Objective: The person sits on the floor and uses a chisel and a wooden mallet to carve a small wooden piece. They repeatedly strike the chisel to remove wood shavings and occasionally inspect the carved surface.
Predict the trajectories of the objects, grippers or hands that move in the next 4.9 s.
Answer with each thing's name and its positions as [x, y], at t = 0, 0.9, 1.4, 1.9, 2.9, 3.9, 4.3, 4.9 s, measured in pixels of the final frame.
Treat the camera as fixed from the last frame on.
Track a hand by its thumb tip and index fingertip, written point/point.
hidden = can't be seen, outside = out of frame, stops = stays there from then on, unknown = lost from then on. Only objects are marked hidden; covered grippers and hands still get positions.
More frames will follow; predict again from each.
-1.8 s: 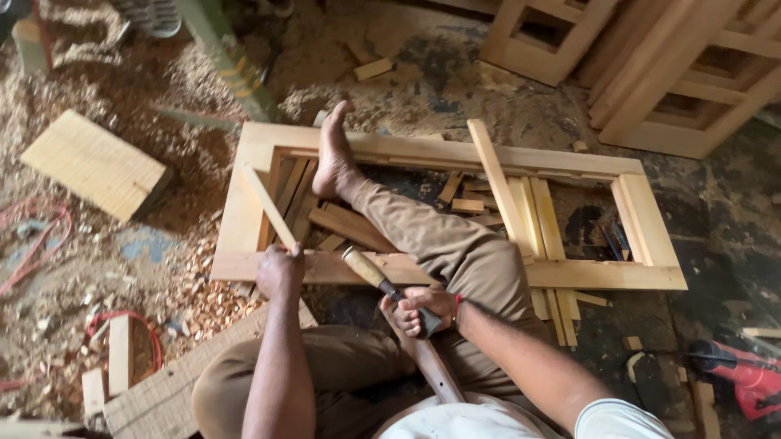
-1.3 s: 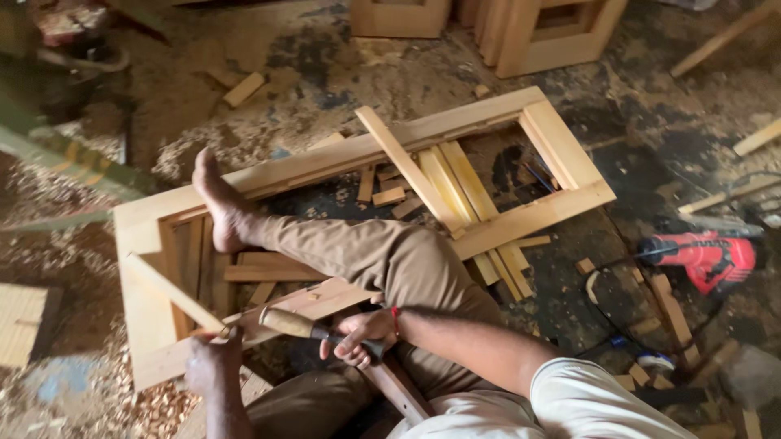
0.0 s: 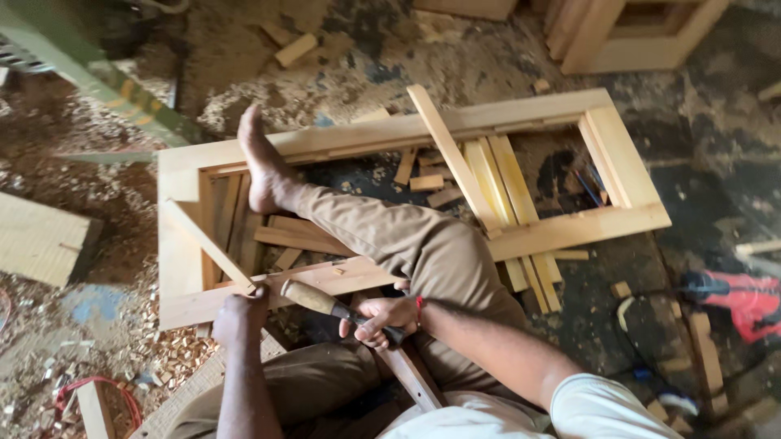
wooden-handled chisel: [338, 310] [332, 314] [312, 289] [231, 249] hidden [266, 233] stops
dark wooden mallet: [404, 366] [404, 366] [404, 366] [404, 366] [367, 288] [376, 215] [340, 238] [344, 238]
short pale wooden slat: [210, 246] [198, 230] [228, 263] [193, 298] hidden hidden hidden hidden
left hand: [268, 287]/[250, 304] [255, 268]/[247, 282] [242, 267]/[242, 283] [251, 248]/[253, 232] [291, 242]/[288, 246] [281, 245]/[280, 237] [280, 250]/[276, 242] [280, 247]/[275, 232]
right hand: [360, 337]/[346, 337] [355, 353]/[352, 337] [327, 302]/[320, 298] [351, 323]/[331, 285] [375, 327]/[359, 267] [375, 230]/[367, 214] [344, 241]/[330, 214] [356, 248]/[341, 224]

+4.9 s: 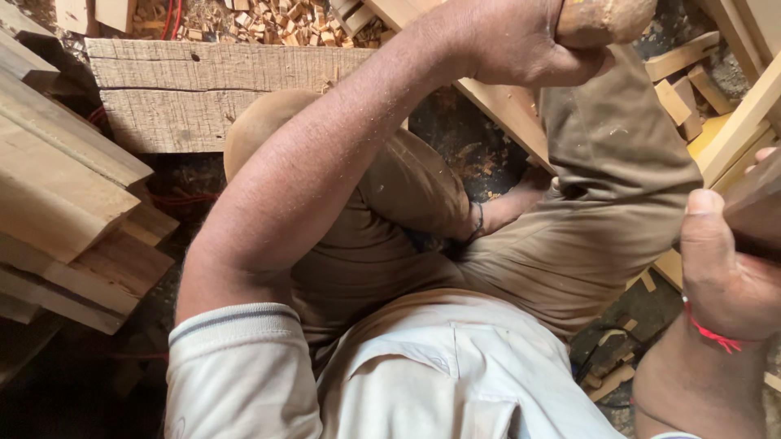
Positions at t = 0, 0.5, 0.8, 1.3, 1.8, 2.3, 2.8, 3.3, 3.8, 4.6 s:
wooden-handled chisel: [600, 21] [461, 57] [591, 1] [601, 1] [593, 5] [573, 14] [574, 14] [556, 17] [552, 13] [550, 20]
dark wooden mallet: [757, 205] [747, 195] [762, 190] [763, 90] [736, 83] [710, 77] [760, 92] [696, 65] [693, 68] [675, 65]
left hand: [597, 68]/[615, 39] [599, 36]/[601, 30] [599, 39]/[613, 36] [600, 46]/[620, 9] [586, 52]/[602, 24] [573, 59]/[582, 40] [569, 64]/[588, 22] [556, 65]/[565, 34] [552, 61]/[558, 31] [552, 66]/[587, 14]
right hand: [704, 210]/[749, 172] [691, 206]/[721, 164] [715, 182]/[742, 144] [700, 148]/[731, 90] [750, 163]/[726, 147] [684, 156]/[744, 84] [675, 140]/[720, 78] [681, 140]/[755, 69] [661, 145]/[765, 83] [661, 156]/[760, 85]

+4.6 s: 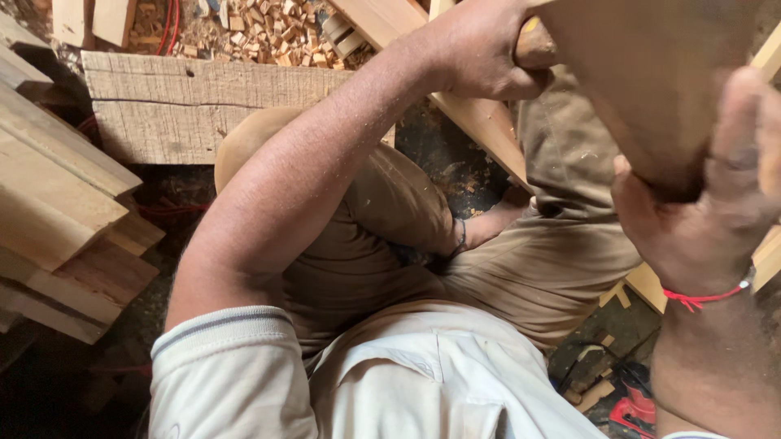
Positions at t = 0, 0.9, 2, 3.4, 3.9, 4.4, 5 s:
wooden-handled chisel: [535, 43] [462, 36] [540, 187] [569, 185] [548, 177] [543, 171] [616, 194]
dark wooden mallet: [647, 85] [531, 233] [485, 270] stops
short pale wooden slat: [441, 7] [441, 7] outside [531, 70] outside outside outside
left hand: [537, 85]/[568, 38] outside [394, 14]/[392, 23] [522, 157]/[515, 135] [415, 19]/outside [431, 59]/[397, 45] [435, 49]/[404, 42]
right hand: [638, 169]/[721, 104] [519, 275]/[546, 198] [521, 213]/[505, 200] [524, 193]/[529, 167] [524, 191]/[521, 156] [531, 185]/[520, 151] [565, 245]/[588, 168]

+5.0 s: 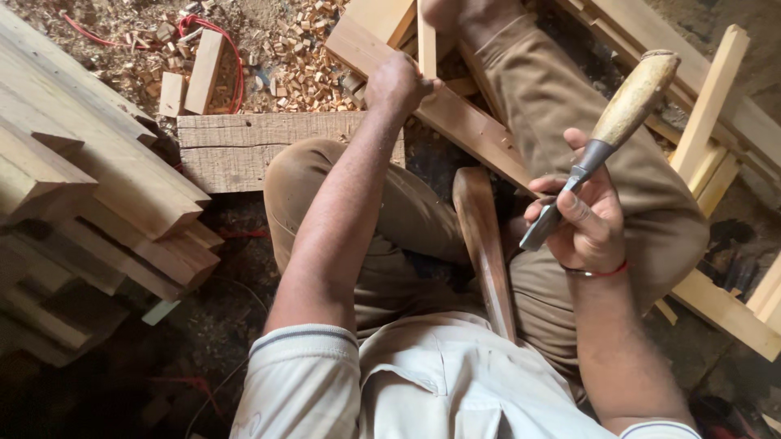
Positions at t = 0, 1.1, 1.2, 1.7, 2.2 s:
wooden-handled chisel: [598, 149] [551, 65] [555, 70] [546, 89] hidden
dark wooden mallet: [486, 252] [493, 232] [492, 231] [520, 252] [634, 190]
left hand: [439, 85]/[414, 84] [570, 87]/[563, 89] [566, 91]/[561, 92] [546, 103]/[540, 103] unknown
right hand: [565, 198]/[573, 137] [482, 244]/[496, 205] [484, 245]/[492, 209] [513, 256]/[510, 217] [639, 191]/[651, 160]

